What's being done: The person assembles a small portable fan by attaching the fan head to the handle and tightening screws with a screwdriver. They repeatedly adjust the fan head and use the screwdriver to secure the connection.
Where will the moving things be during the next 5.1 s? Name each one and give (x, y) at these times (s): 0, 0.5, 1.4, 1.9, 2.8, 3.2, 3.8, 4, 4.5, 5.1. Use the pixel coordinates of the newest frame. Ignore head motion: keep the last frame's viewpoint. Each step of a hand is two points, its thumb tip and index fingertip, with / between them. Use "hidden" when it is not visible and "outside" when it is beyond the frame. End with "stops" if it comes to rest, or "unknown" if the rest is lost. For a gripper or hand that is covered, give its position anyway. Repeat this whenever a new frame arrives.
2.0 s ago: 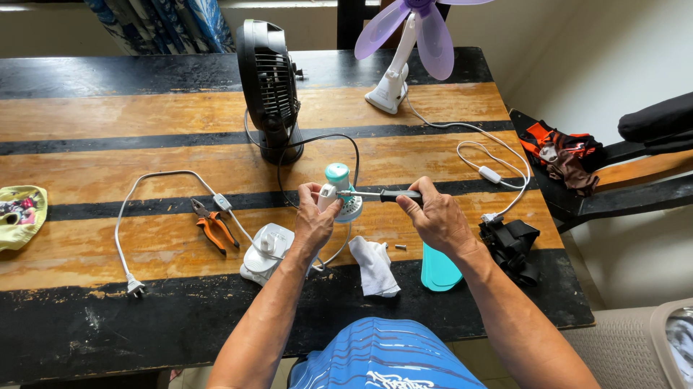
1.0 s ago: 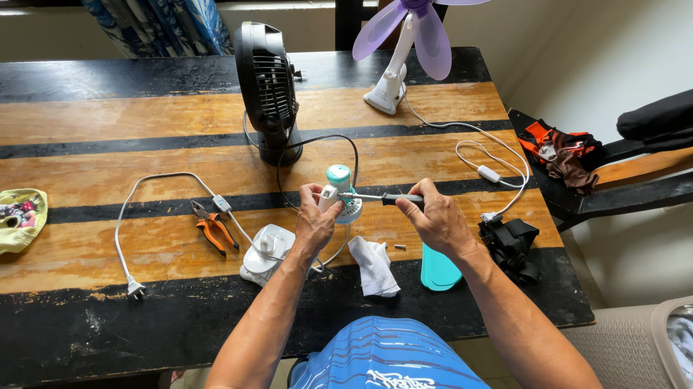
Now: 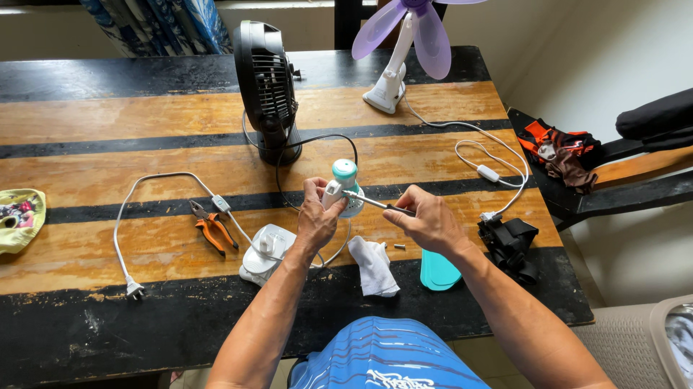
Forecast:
left hand: (348, 197)/(328, 186) (349, 203)/(330, 188) (350, 203)/(329, 188) (346, 217)/(330, 195) stops
right hand: (387, 216)/(401, 211) (390, 206)/(401, 213) (385, 221)/(399, 215) (389, 226)/(400, 217) (387, 226)/(400, 220) (385, 226)/(401, 219) (392, 225)/(407, 216) (389, 228)/(399, 226) (393, 219)/(406, 214) (395, 218)/(404, 209)

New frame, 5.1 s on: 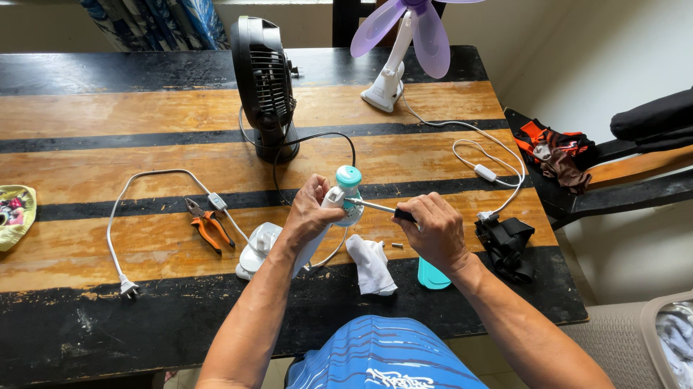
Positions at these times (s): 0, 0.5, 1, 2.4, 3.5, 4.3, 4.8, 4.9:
right hand: (394, 217)/(403, 209) (385, 221)/(399, 215) (391, 221)/(400, 214) (386, 225)/(400, 217) (387, 232)/(401, 223) (385, 223)/(399, 219) (385, 226)/(397, 220) (386, 225)/(393, 226)

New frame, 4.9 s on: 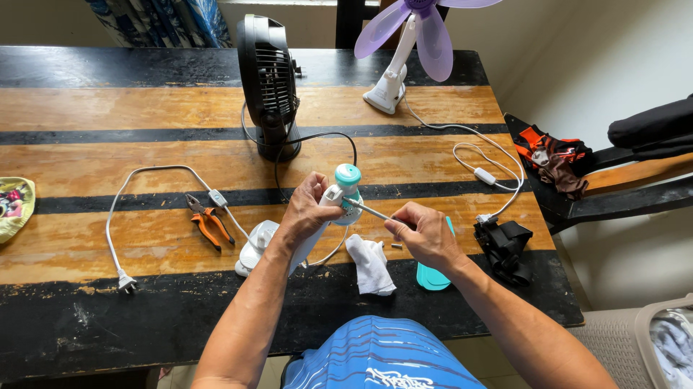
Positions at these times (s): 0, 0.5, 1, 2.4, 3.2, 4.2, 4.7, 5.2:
right hand: (388, 224)/(395, 225) (388, 222)/(398, 218) (385, 235)/(394, 225) (383, 226)/(391, 221) (384, 231)/(397, 221) (383, 225)/(378, 227) (386, 232)/(390, 220) (385, 232)/(389, 219)

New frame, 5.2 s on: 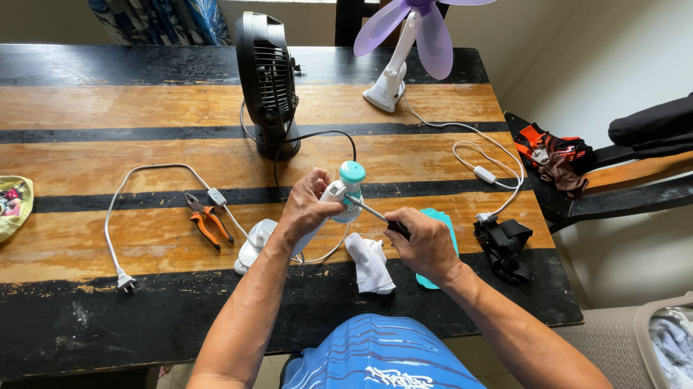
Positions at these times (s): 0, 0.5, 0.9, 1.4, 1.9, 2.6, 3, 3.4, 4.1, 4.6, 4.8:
small white and teal fan body: (345, 188) (346, 189) (346, 188) (346, 187) (346, 187) (346, 190) (347, 191) (348, 188) (349, 183) (364, 178) (363, 174)
black-handled screwdriver: (386, 219) (384, 223) (386, 219) (387, 218) (389, 216) (389, 217) (387, 222) (386, 221) (415, 207) (417, 182) (424, 165)
left hand: (343, 208)/(332, 186) (343, 208)/(333, 187) (345, 208)/(334, 186) (343, 207)/(332, 186) (345, 207)/(332, 185) (344, 210)/(332, 187) (345, 210)/(334, 189) (346, 208)/(334, 187) (341, 202)/(330, 183) (356, 209)/(351, 178) (364, 207)/(356, 175)
right hand: (384, 230)/(388, 217) (381, 240)/(395, 223) (388, 221)/(391, 221) (387, 224)/(397, 225) (387, 227)/(400, 217) (390, 228)/(401, 219) (385, 227)/(395, 218) (385, 224)/(391, 227) (389, 213)/(399, 203) (406, 192)/(404, 164) (410, 178)/(410, 148)

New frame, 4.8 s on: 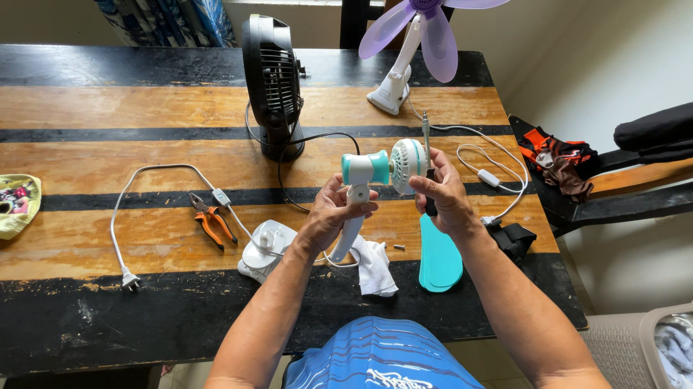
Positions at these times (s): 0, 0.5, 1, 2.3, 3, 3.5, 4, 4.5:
small white and teal fan body: (368, 176) (375, 180) (372, 173) (394, 201) (393, 200) (384, 194) (373, 199) (354, 192)
black-handled screwdriver: (429, 168) (418, 188) (414, 199) (413, 225) (412, 224) (411, 217) (404, 207) (408, 200)
left hand: (368, 209)/(361, 177) (361, 199)/(356, 174) (356, 193)/(357, 170) (389, 237)/(383, 190) (387, 236)/(385, 192) (381, 230)/(382, 201) (384, 214)/(357, 196) (360, 203)/(339, 192)
right hand: (415, 181)/(415, 151) (412, 198)/(403, 171) (416, 190)/(398, 188) (414, 210)/(405, 220) (413, 208)/(402, 215) (412, 204)/(400, 206) (397, 204)/(390, 196) (410, 219)/(410, 198)

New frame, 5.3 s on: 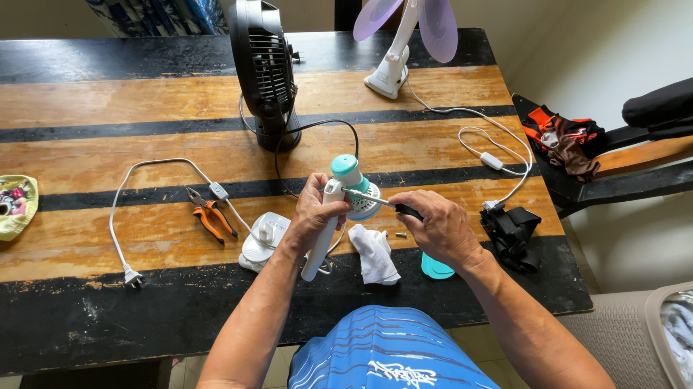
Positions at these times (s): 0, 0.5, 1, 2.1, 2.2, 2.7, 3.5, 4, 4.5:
small white and teal fan body: (348, 187) (345, 187) (342, 184) (338, 176) (338, 175) (338, 177) (343, 180) (348, 180) (352, 178)
black-handled screwdriver: (389, 203) (397, 191) (392, 194) (391, 196) (393, 197) (393, 196) (399, 199) (396, 211) (396, 213)
right hand: (398, 218)/(391, 201) (407, 198)/(417, 185) (412, 195)/(417, 194) (412, 198)/(417, 196) (409, 204)/(421, 190) (408, 200)/(418, 196) (409, 210)/(419, 203) (402, 217)/(407, 208) (396, 218)/(401, 215)

